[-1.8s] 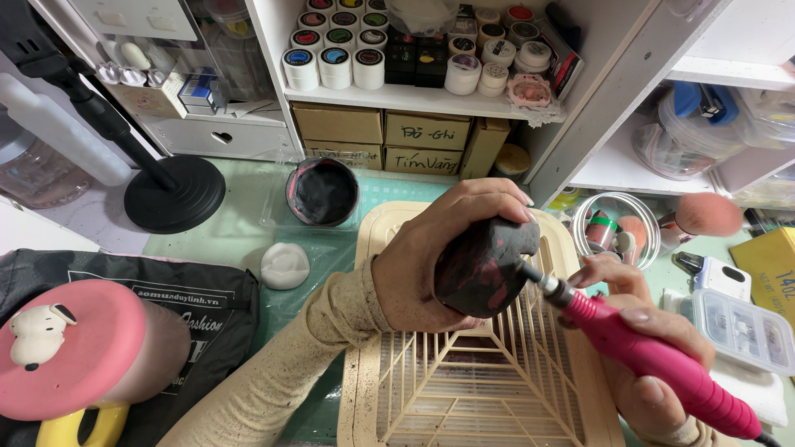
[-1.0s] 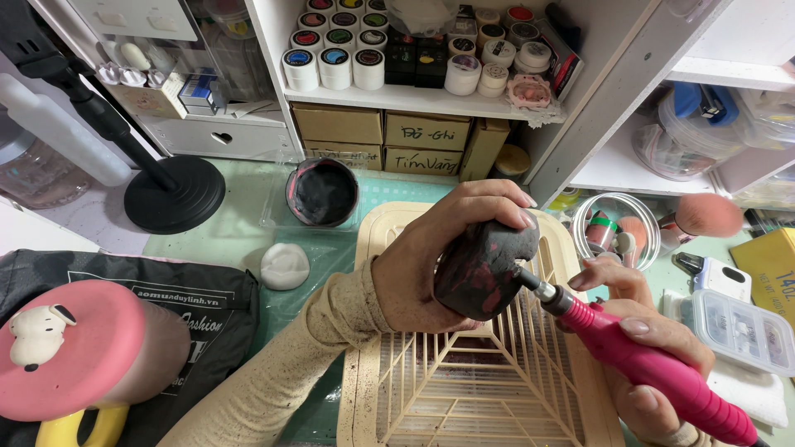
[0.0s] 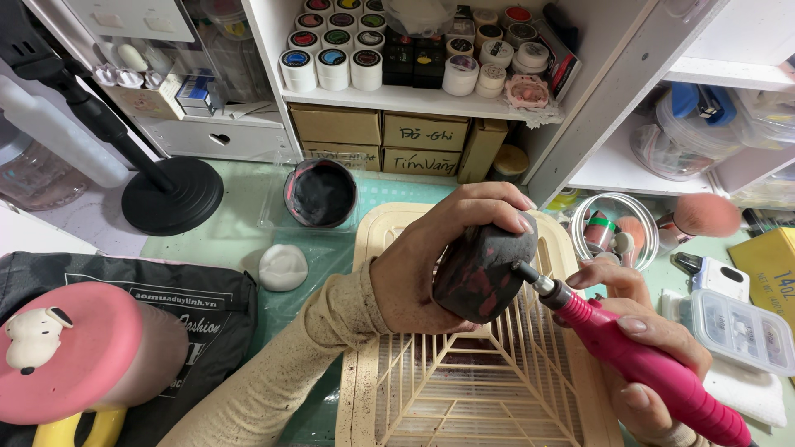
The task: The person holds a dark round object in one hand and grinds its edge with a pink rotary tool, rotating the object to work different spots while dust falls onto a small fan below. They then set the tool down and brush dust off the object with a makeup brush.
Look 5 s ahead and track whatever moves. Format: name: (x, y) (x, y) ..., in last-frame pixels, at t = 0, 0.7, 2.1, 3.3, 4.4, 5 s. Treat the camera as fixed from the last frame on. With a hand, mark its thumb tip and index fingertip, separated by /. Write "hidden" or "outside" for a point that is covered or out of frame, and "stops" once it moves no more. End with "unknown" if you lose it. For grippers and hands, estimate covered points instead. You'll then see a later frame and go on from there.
pink rotary tool: (641, 360) (644, 360) (648, 361) (646, 362) (656, 374) (649, 374)
left hand: (489, 329)/(507, 232) (491, 329)/(513, 231) (488, 327)/(509, 224) (486, 329)/(510, 226) (489, 334)/(513, 227) (490, 347)/(517, 217)
right hand: (634, 402)/(623, 328) (645, 398)/(632, 323) (648, 400)/(635, 325) (652, 405)/(635, 333) (668, 417)/(648, 340) (642, 412)/(633, 343)

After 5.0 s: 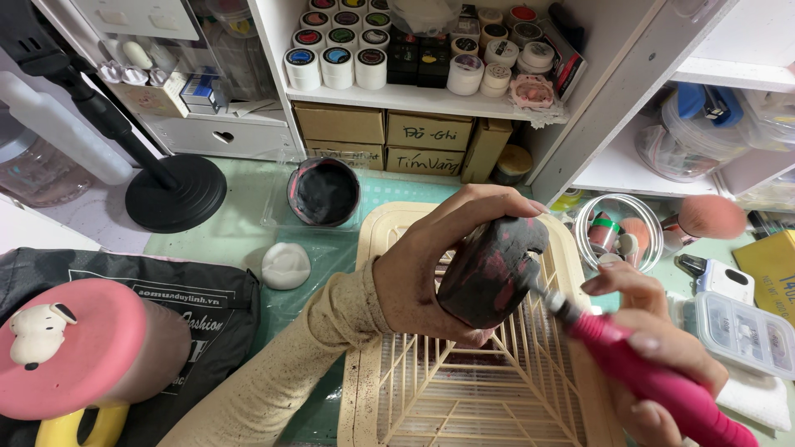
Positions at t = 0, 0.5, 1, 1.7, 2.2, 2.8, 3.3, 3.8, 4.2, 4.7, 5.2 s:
pink rotary tool: (652, 375) (650, 362) (643, 381) (637, 382) (637, 381) (641, 381) (640, 381) (651, 361) (648, 377) (648, 369) (648, 364)
left hand: (493, 346)/(521, 217) (491, 345)/(518, 217) (491, 345)/(515, 226) (493, 338)/(521, 211) (491, 341)/(520, 209) (490, 342)/(519, 198) (492, 346)/(517, 182) (503, 332)/(519, 183) (504, 327)/(517, 182) (504, 334)/(516, 183) (503, 335)/(517, 183)
right hand: (645, 413)/(637, 344) (655, 413)/(644, 336) (643, 416)/(629, 341) (634, 417)/(622, 345) (629, 419)/(621, 342) (644, 420)/(631, 346) (639, 417)/(623, 342) (663, 413)/(658, 340) (644, 409)/(635, 342) (651, 413)/(650, 344) (649, 409)/(648, 334)

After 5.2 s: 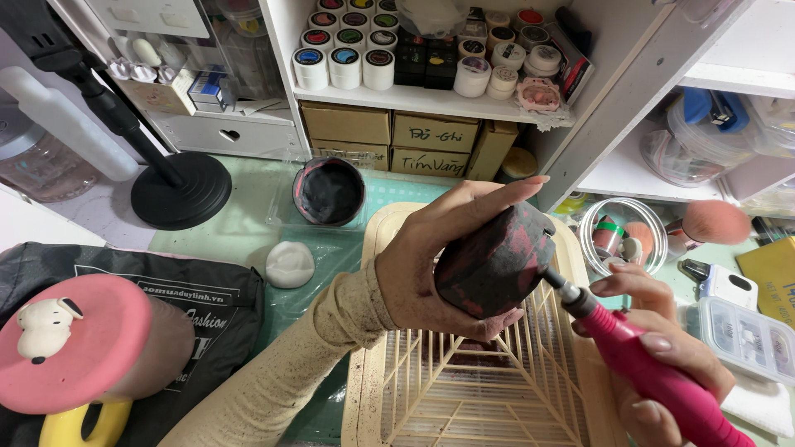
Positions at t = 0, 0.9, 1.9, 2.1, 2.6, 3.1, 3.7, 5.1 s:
pink rotary tool: (651, 369) (652, 373) (647, 383) (632, 389) (639, 380) (626, 386) (643, 370) (649, 377)
left hand: (506, 337)/(524, 185) (509, 339)/(523, 183) (503, 336)/(522, 187) (503, 346)/(521, 185) (503, 341)/(519, 188) (506, 335)/(523, 186) (503, 338)/(522, 184) (481, 345)/(518, 208)
right hand: (652, 413)/(651, 338) (649, 414)/(648, 343) (644, 418)/(635, 347) (633, 431)/(622, 355) (632, 424)/(625, 349) (619, 425)/(617, 350) (630, 419)/(633, 337) (647, 421)/(647, 345)

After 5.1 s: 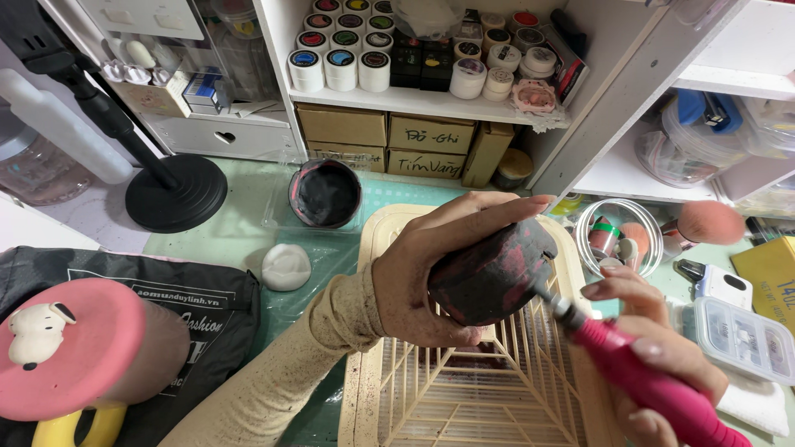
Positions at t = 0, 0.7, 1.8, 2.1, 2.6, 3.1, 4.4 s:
pink rotary tool: (646, 377) (648, 381) (654, 369) (653, 374) (654, 385) (649, 378) (606, 398)
left hand: (478, 347)/(514, 210) (477, 355)/(513, 215) (471, 357)/(519, 221) (472, 357)/(527, 221) (466, 358)/(524, 227) (470, 358)/(519, 224) (476, 341)/(511, 215)
right hand: (644, 422)/(644, 345) (639, 420)/(638, 342) (666, 420)/(655, 343) (662, 417)/(646, 343) (671, 421)/(641, 339) (661, 415)/(642, 342) (608, 438)/(582, 365)

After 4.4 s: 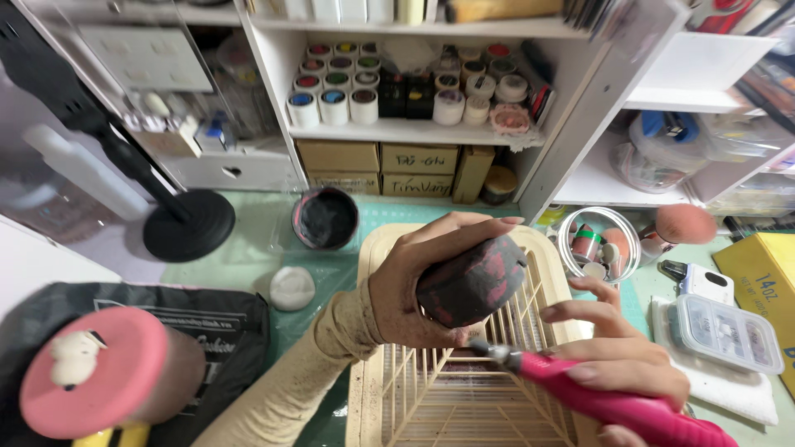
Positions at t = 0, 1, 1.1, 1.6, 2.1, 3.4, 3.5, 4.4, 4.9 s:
dark round object with red patches: (472, 281) (438, 241) (449, 252) (472, 267) (476, 268) (475, 266) (475, 263) stops
pink rotary tool: (602, 397) (673, 244) (638, 257) (589, 307) (590, 313) (593, 312) (571, 332) (583, 323) (594, 320)
left hand: (472, 348)/(498, 228) (477, 302)/(458, 184) (483, 314)/(467, 197) (500, 333)/(489, 217) (507, 332)/(492, 216) (507, 325)/(485, 216) (507, 323)/(485, 214) (501, 309)/(487, 209) (496, 323)/(491, 209)
right hand: (607, 437)/(578, 367) (688, 288)/(716, 214) (630, 297)/(654, 211) (589, 327)/(595, 276) (585, 336)/(589, 287) (589, 334)/(592, 283) (585, 358)/(584, 312) (579, 344)/(582, 298) (585, 342)/(591, 297)

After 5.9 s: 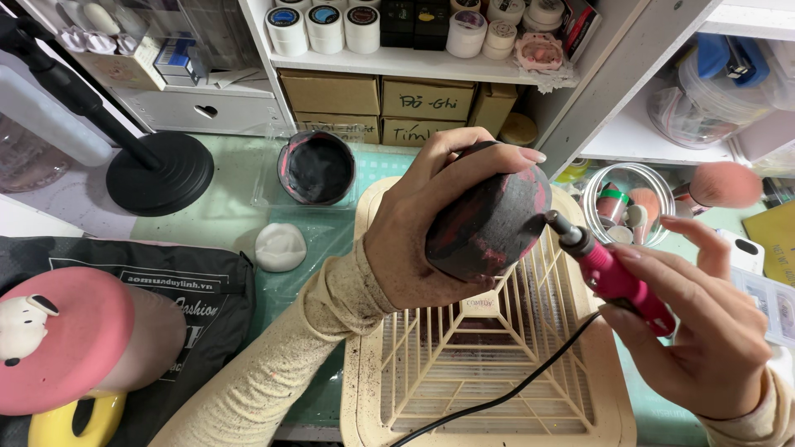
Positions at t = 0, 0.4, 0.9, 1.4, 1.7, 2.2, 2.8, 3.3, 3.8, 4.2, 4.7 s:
pink rotary tool: (611, 274) (596, 296) (585, 298) (619, 285) (598, 303) (598, 300) (608, 299) (612, 291) (603, 295) (613, 286) (604, 295)
left hand: (505, 280)/(511, 162) (498, 284)/(510, 164) (500, 278)/(518, 169) (514, 270)/(520, 164) (517, 266)/(524, 169) (515, 265)/(522, 167) (505, 269)/(518, 166) (509, 266)/(522, 162) (501, 272)/(532, 172) (498, 273)/(521, 175) (507, 270)/(512, 176)
right hand: (600, 301)/(621, 250) (597, 318)/(606, 267) (589, 317)/(595, 269) (613, 309)/(632, 261) (596, 324)/(611, 280) (598, 321)/(611, 276) (596, 317)/(615, 277) (599, 309)/(617, 262) (591, 311)/(599, 267) (600, 302)/(618, 256) (599, 313)/(612, 265)

